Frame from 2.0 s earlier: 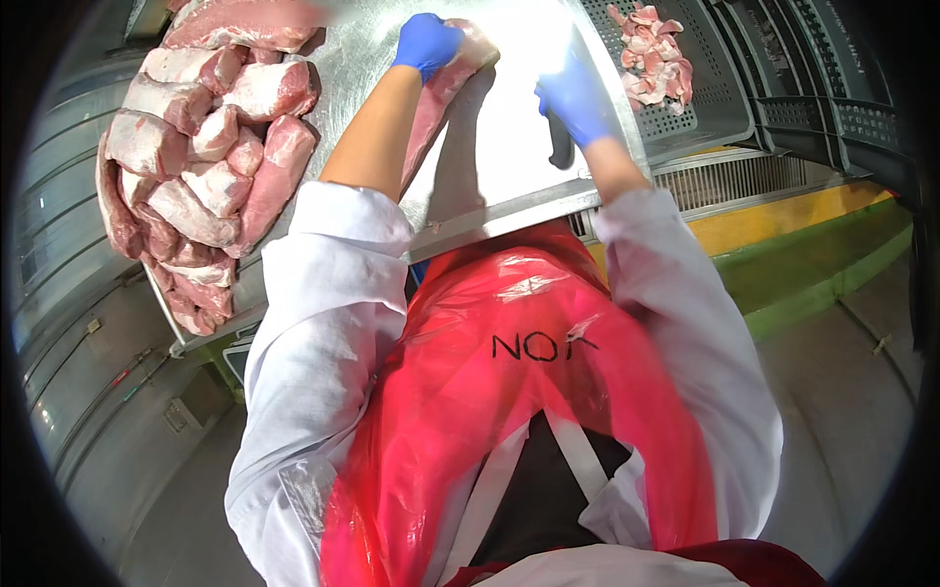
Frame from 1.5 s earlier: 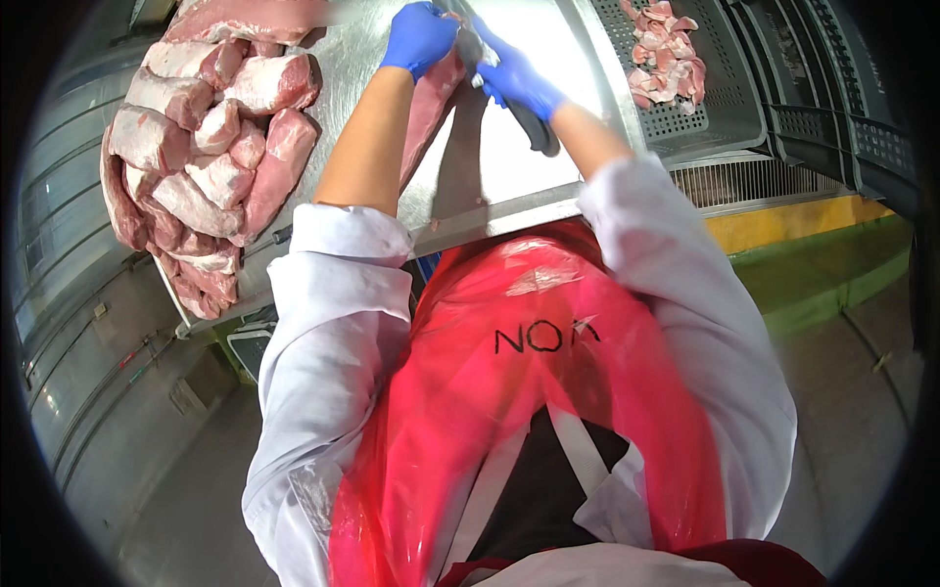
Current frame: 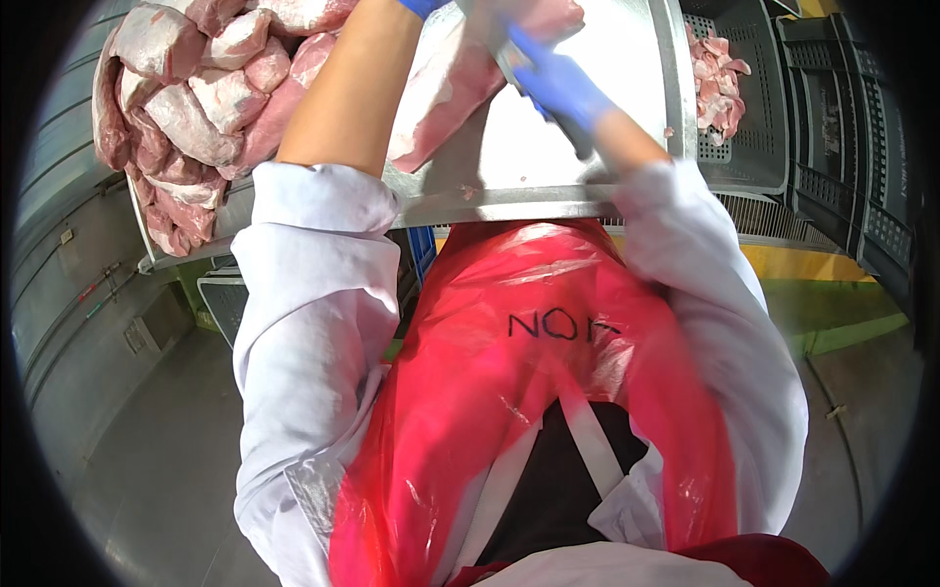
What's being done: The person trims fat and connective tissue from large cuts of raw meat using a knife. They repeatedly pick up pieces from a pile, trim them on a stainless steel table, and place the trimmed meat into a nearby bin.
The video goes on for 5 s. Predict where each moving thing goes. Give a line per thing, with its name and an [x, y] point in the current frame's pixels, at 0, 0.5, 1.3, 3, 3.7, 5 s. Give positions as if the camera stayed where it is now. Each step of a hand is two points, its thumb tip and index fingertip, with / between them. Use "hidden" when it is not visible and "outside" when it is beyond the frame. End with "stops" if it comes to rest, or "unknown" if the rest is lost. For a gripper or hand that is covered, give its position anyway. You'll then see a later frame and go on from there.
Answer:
black-handled knife: [514, 62] [516, 100] [468, 98] [528, 170] [577, 32] [511, 63]
smooth pink pork loin: [467, 76] [467, 76] [467, 76] hidden [469, 82] [456, 100]
wide strip of fat: [477, 18] [441, 32] [404, 60] hidden hidden hidden
left hand: outside outside outside [428, 296]/[505, 185] [442, 141]/[413, 109] outside/[476, 2]
right hand: [523, 80]/[512, 37] [520, 104]/[500, 61] [483, 113]/[456, 73] [470, 131]/[462, 82] [578, 56]/[577, 17] [513, 58]/[500, 13]

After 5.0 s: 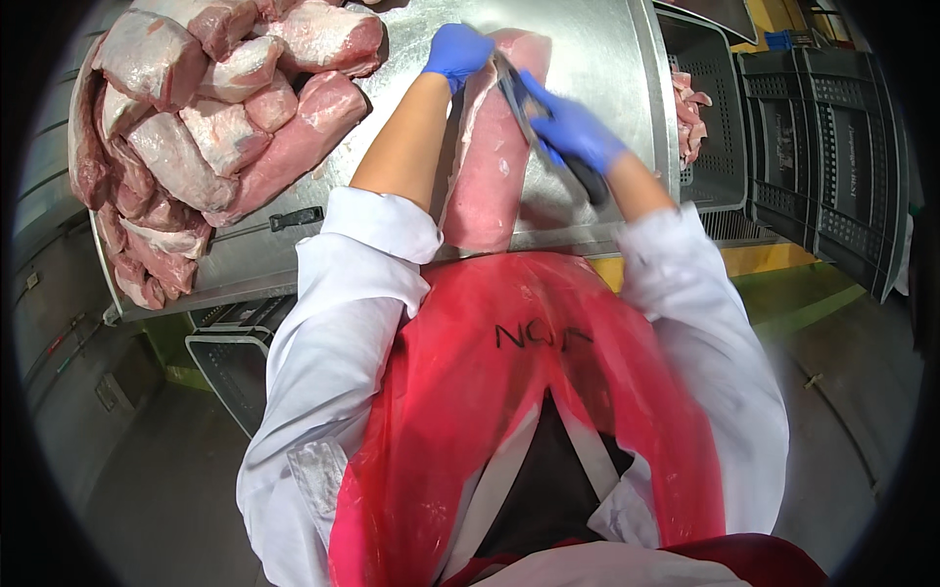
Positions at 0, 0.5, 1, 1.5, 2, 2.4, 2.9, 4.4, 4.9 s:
black-handled knife: [532, 117] [522, 126] [517, 162] [516, 177] [497, 198] [452, 189] [536, 170] [497, 169] [532, 249]
thin strip of fat: hidden [491, 85] [472, 109] [460, 131] [425, 157] [770, 134] hidden hidden hidden
thin strip of fat: hidden hidden hidden hidden hidden hidden [442, 216] [467, 175] [463, 179]
left hand: [493, 43]/[484, 48] [491, 49]/[484, 51] [489, 39]/[489, 52] [454, 45]/[455, 58] [375, 76]/[378, 74] [781, 199]/[772, 163] [427, 199]/[419, 178] [465, 134]/[466, 135] [464, 148]/[466, 145]
right hand: [536, 113]/[522, 67] [528, 133]/[517, 88] [523, 160]/[511, 116] [529, 189]/[505, 148] [520, 216]/[490, 178] [471, 186]/[451, 143] [549, 195]/[533, 144] [509, 183]/[500, 138] [530, 249]/[513, 199]

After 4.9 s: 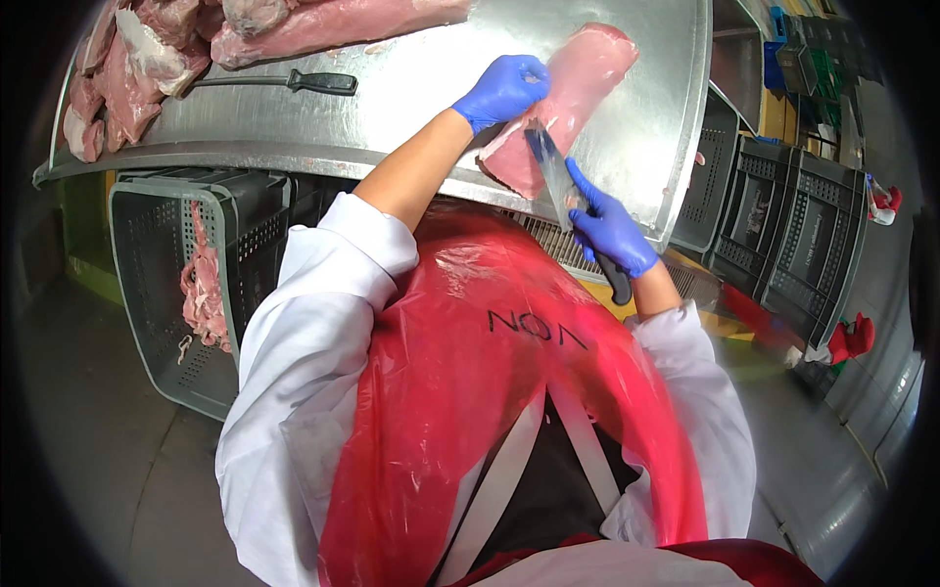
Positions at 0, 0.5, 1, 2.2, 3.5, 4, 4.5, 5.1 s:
black-handled knife: [568, 203] [528, 187] [650, 174] [704, 216] [617, 125] [590, 188] [593, 99] [627, 215]
thin strip of fat: [514, 120] [534, 120] [747, 195] hidden hidden hidden hidden hidden
small meat trimming: hidden hidden hidden hidden [598, 72] [632, 40] [195, 240] hidden
left hand: [548, 88]/[547, 87] [564, 128]/[562, 124] [648, 119]/[627, 75] [592, 51]/[564, 27] [600, 57]/[597, 59] [638, 23]/[638, 23] [209, 219]/[175, 223] [486, 22]/[483, 24]
right hand: [569, 200]/[565, 152] [550, 208]/[534, 166] [646, 188]/[656, 150] [698, 226]/[703, 183] [622, 133]/[620, 99] [600, 203]/[591, 155] [594, 116]/[606, 74] [630, 239]/[638, 199]

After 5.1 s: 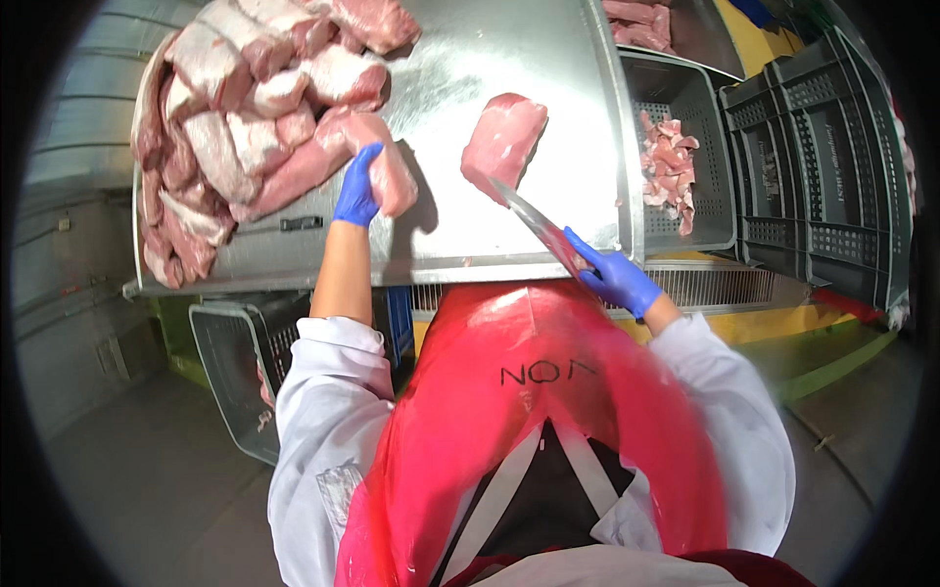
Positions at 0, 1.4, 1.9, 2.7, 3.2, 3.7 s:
black-handled knife: [566, 249] [637, 230] [664, 281] [592, 148] [522, 27] [574, 80]
long marbled pork loin: [364, 18] [364, 18] [343, 6] [477, 104] [506, 151] [510, 167]
left hand: [368, 144]/[381, 139] [418, 60]/[424, 60] [423, 5]/outside [487, 173]/[481, 165] [446, 212]/[432, 185] [501, 50]/[490, 50]
right hand: [581, 272]/[569, 228] [631, 253]/[650, 214] [656, 316]/[680, 277] [593, 176]/[604, 131] [528, 39]/[522, 5] [564, 87]/[581, 52]

